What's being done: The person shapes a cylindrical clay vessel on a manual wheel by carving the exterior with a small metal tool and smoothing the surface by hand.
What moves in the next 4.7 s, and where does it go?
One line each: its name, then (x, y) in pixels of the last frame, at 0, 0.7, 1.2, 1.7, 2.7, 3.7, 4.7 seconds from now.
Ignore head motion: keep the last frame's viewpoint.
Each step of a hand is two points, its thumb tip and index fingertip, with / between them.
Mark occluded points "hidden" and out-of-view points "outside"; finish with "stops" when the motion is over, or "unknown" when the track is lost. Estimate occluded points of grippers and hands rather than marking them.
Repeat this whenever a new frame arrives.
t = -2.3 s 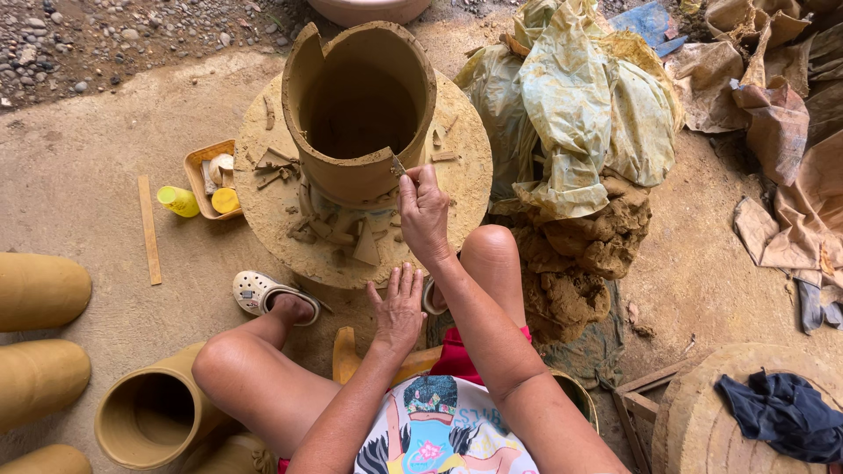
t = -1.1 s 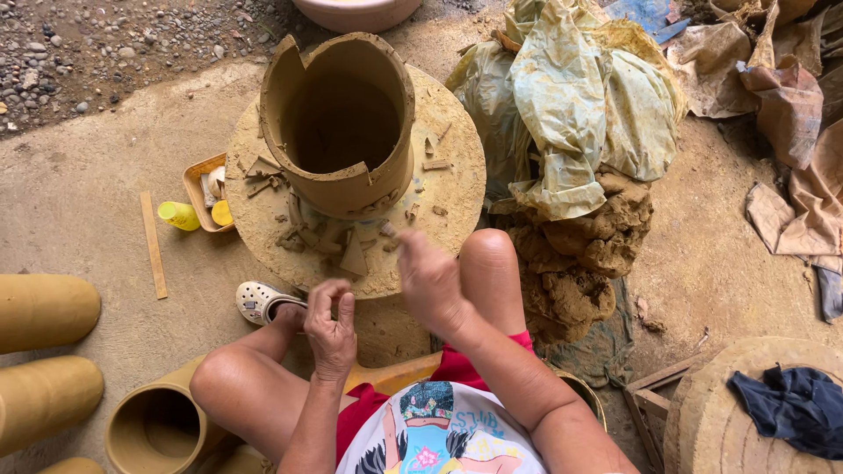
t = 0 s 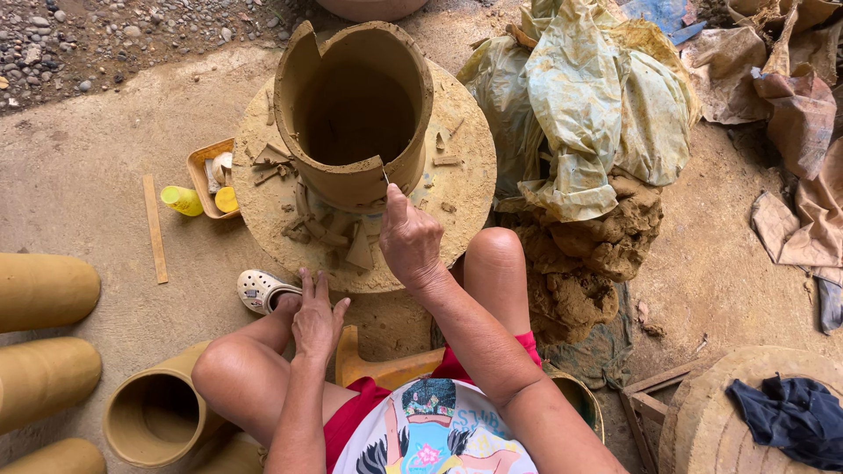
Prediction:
small metal carving knife: (387, 180) (394, 176) (404, 167) (405, 180) (401, 178) (402, 164) (463, 169)
left hand: (346, 300)/(320, 271) (348, 303)/(320, 272) (348, 305)/(321, 274) (350, 305)/(321, 274) (351, 305)/(321, 274) (352, 306)/(323, 274) (370, 141)/(371, 144)
right hand: (393, 200)/(393, 187) (404, 187)/(403, 179) (411, 183)/(412, 176) (419, 189)/(415, 184) (414, 185)/(410, 183) (412, 175)/(410, 172) (474, 180)/(471, 171)

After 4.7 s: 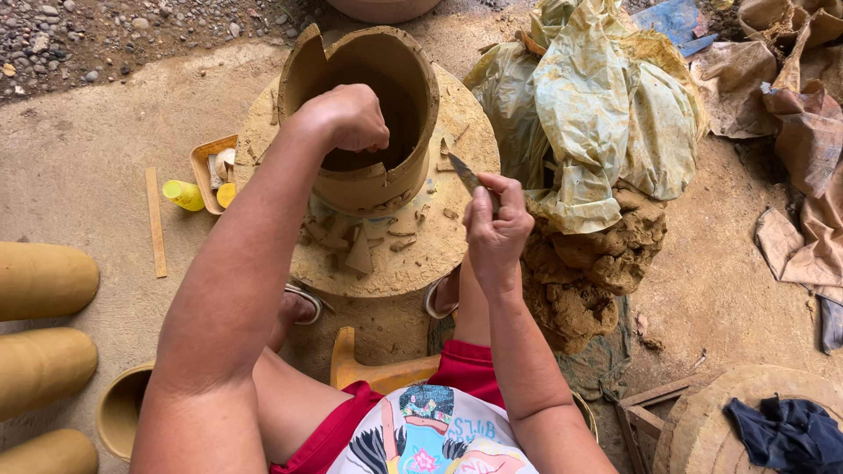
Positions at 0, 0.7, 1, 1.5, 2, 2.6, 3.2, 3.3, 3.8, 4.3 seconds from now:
small metal carving knife: (469, 178) (495, 183) (489, 184) (473, 191) (462, 197) (417, 170) (400, 184) (399, 188) (445, 191) (376, 308)
left hand: (376, 144)/(377, 147) (382, 166)/(381, 158) (390, 174)/(387, 155) (385, 177)/(390, 169) (388, 175)/(392, 170) (336, 114)/(346, 102) (293, 274)/(289, 262) (321, 285)/(283, 263) (346, 284)/(301, 264) (360, 312)/(366, 303)
right hand: (479, 189)/(478, 180) (507, 197)/(505, 187) (502, 200)/(500, 190) (487, 205)/(486, 195) (474, 209)/(473, 197) (428, 186)/(426, 177) (412, 196)/(407, 190) (408, 199)/(404, 192) (443, 215)/(439, 208) (388, 312)/(389, 308)

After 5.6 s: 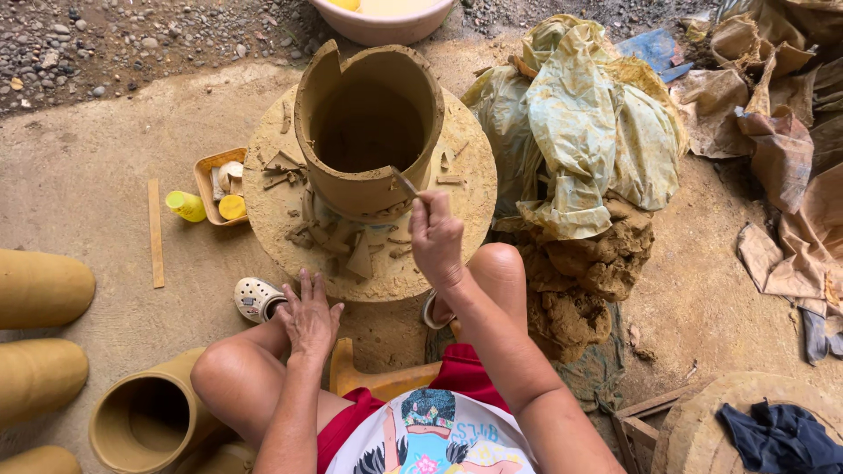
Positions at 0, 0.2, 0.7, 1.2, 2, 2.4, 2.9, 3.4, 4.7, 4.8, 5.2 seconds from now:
small metal carving knife: (407, 186) (403, 183) (413, 168) (413, 159) (452, 102) (434, 109) (437, 118) (457, 120) (445, 163) (443, 165) (446, 170)
left hand: (341, 305)/(317, 272) (338, 303)/(309, 274) (320, 271)/(281, 253) (394, 311)/(350, 283) (364, 305)/(334, 280) (357, 310)/(305, 272) (346, 304)/(298, 266) (344, 306)/(297, 263) (448, 292)/(432, 248) (446, 294)/(431, 250) (438, 296)/(426, 253)
right hand: (418, 198)/(415, 202) (418, 193)/(420, 198) (431, 174)/(433, 181) (434, 161)/(436, 173) (470, 108)/(468, 115) (452, 117)/(444, 108) (454, 125)/(447, 117) (471, 126)/(464, 119) (461, 177)/(463, 167) stops

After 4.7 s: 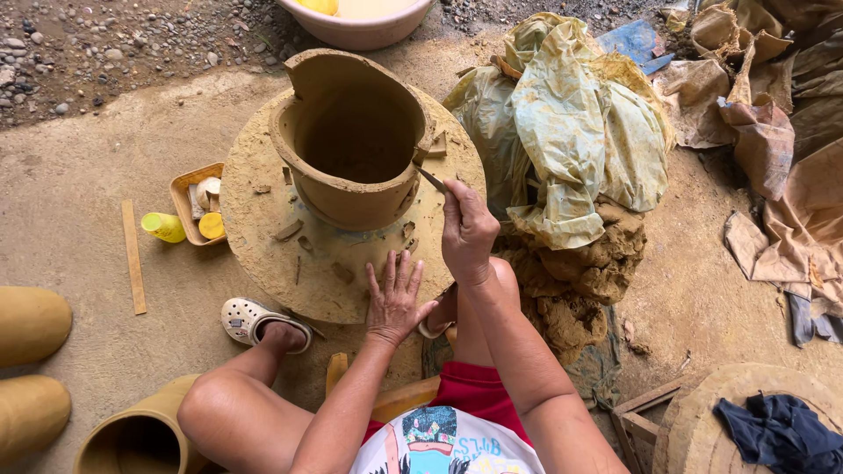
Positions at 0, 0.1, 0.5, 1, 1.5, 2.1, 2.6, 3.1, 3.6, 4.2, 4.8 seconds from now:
small metal carving knife: (432, 179) (430, 181) (433, 186) (432, 185) (433, 182) (464, 194) (479, 196) (422, 177) (391, 180) stops
left hand: (437, 304)/(419, 260) (435, 306)/(418, 262) (427, 309)/(413, 265) (424, 309)/(411, 266) (425, 309)/(411, 266) (402, 194)/(397, 189) (397, 186)/(395, 193) (318, 272)/(313, 282) (327, 279)/(324, 284) (341, 283)/(337, 284) (342, 281)/(337, 284)
right hand: (449, 192)/(450, 183) (444, 190)/(444, 182) (450, 190)/(447, 184) (447, 185)/(439, 183) (448, 179)/(442, 176) (480, 200)/(476, 196) (494, 205)/(491, 199) (435, 194)/(437, 181) (412, 194)/(409, 187) (419, 184)/(414, 177) (417, 193)/(413, 187)

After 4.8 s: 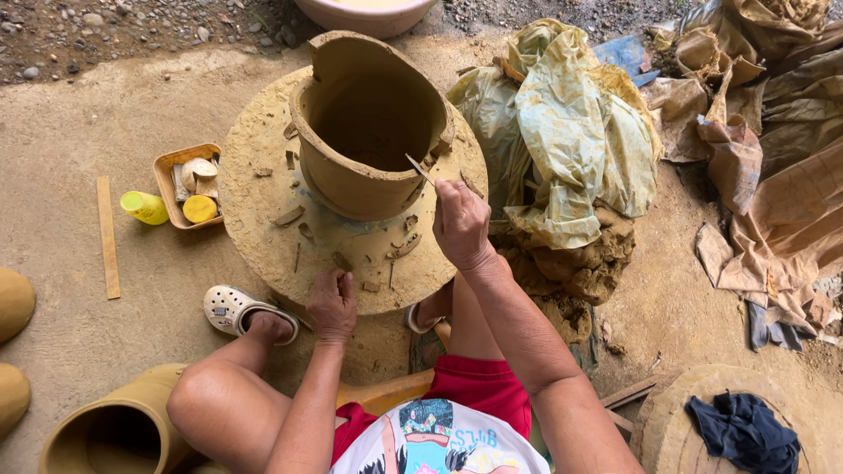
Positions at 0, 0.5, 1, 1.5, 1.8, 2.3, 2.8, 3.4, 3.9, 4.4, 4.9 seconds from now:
small metal carving knife: (421, 171) (424, 165) (424, 158) (435, 201) (442, 226) (440, 159) (442, 156) (420, 223) (442, 142) (433, 140) (434, 144)
left hand: (348, 274)/(342, 277) (346, 275)/(339, 277) (345, 275)/(339, 277) (342, 276)/(337, 276) (323, 269)/(322, 266) (336, 276)/(333, 271) (339, 276)/(337, 273) (352, 271)/(361, 264) (353, 289)/(350, 280) (349, 301)/(321, 273) (354, 301)/(325, 276)
right hand: (442, 190)/(441, 183) (444, 184)/(442, 175) (446, 174)/(442, 166) (465, 171)/(464, 168) (450, 227)/(449, 218) (459, 168)/(458, 165) (459, 166)/(460, 161) (438, 224)/(436, 221) (456, 157)/(451, 154) (451, 151)/(449, 143) (454, 151)/(449, 146)

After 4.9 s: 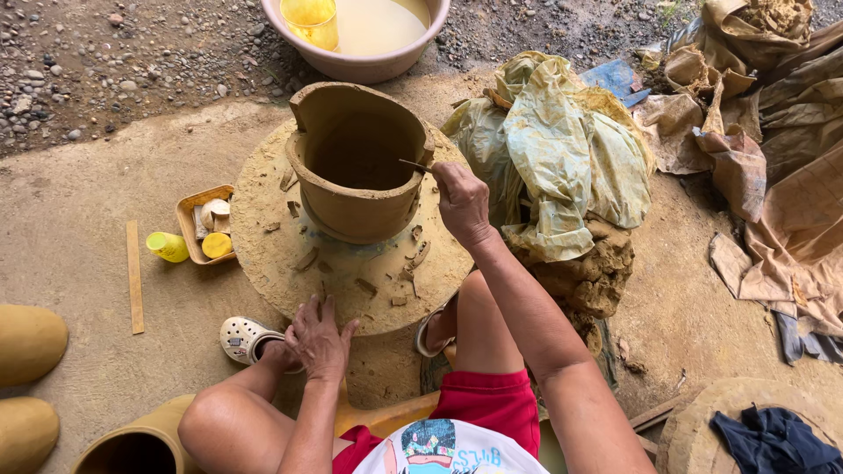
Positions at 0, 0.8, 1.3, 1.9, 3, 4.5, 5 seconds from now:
small metal carving knife: (418, 165) (421, 168) (401, 175) (421, 160) hidden (401, 206) (410, 200)
left hand: (357, 321)/(329, 298) (370, 327)/(340, 305) (405, 344)/(382, 314) (366, 338)/(314, 322) (347, 347)/(343, 349) (374, 353)/(338, 319) (401, 360)/(380, 317)
right hand: (437, 170)/(432, 165) (437, 177)/(436, 176) (425, 185)/(422, 186) (443, 170)/(438, 177) (425, 315)/(405, 322) (415, 225)/(401, 206) (426, 211)/(419, 202)

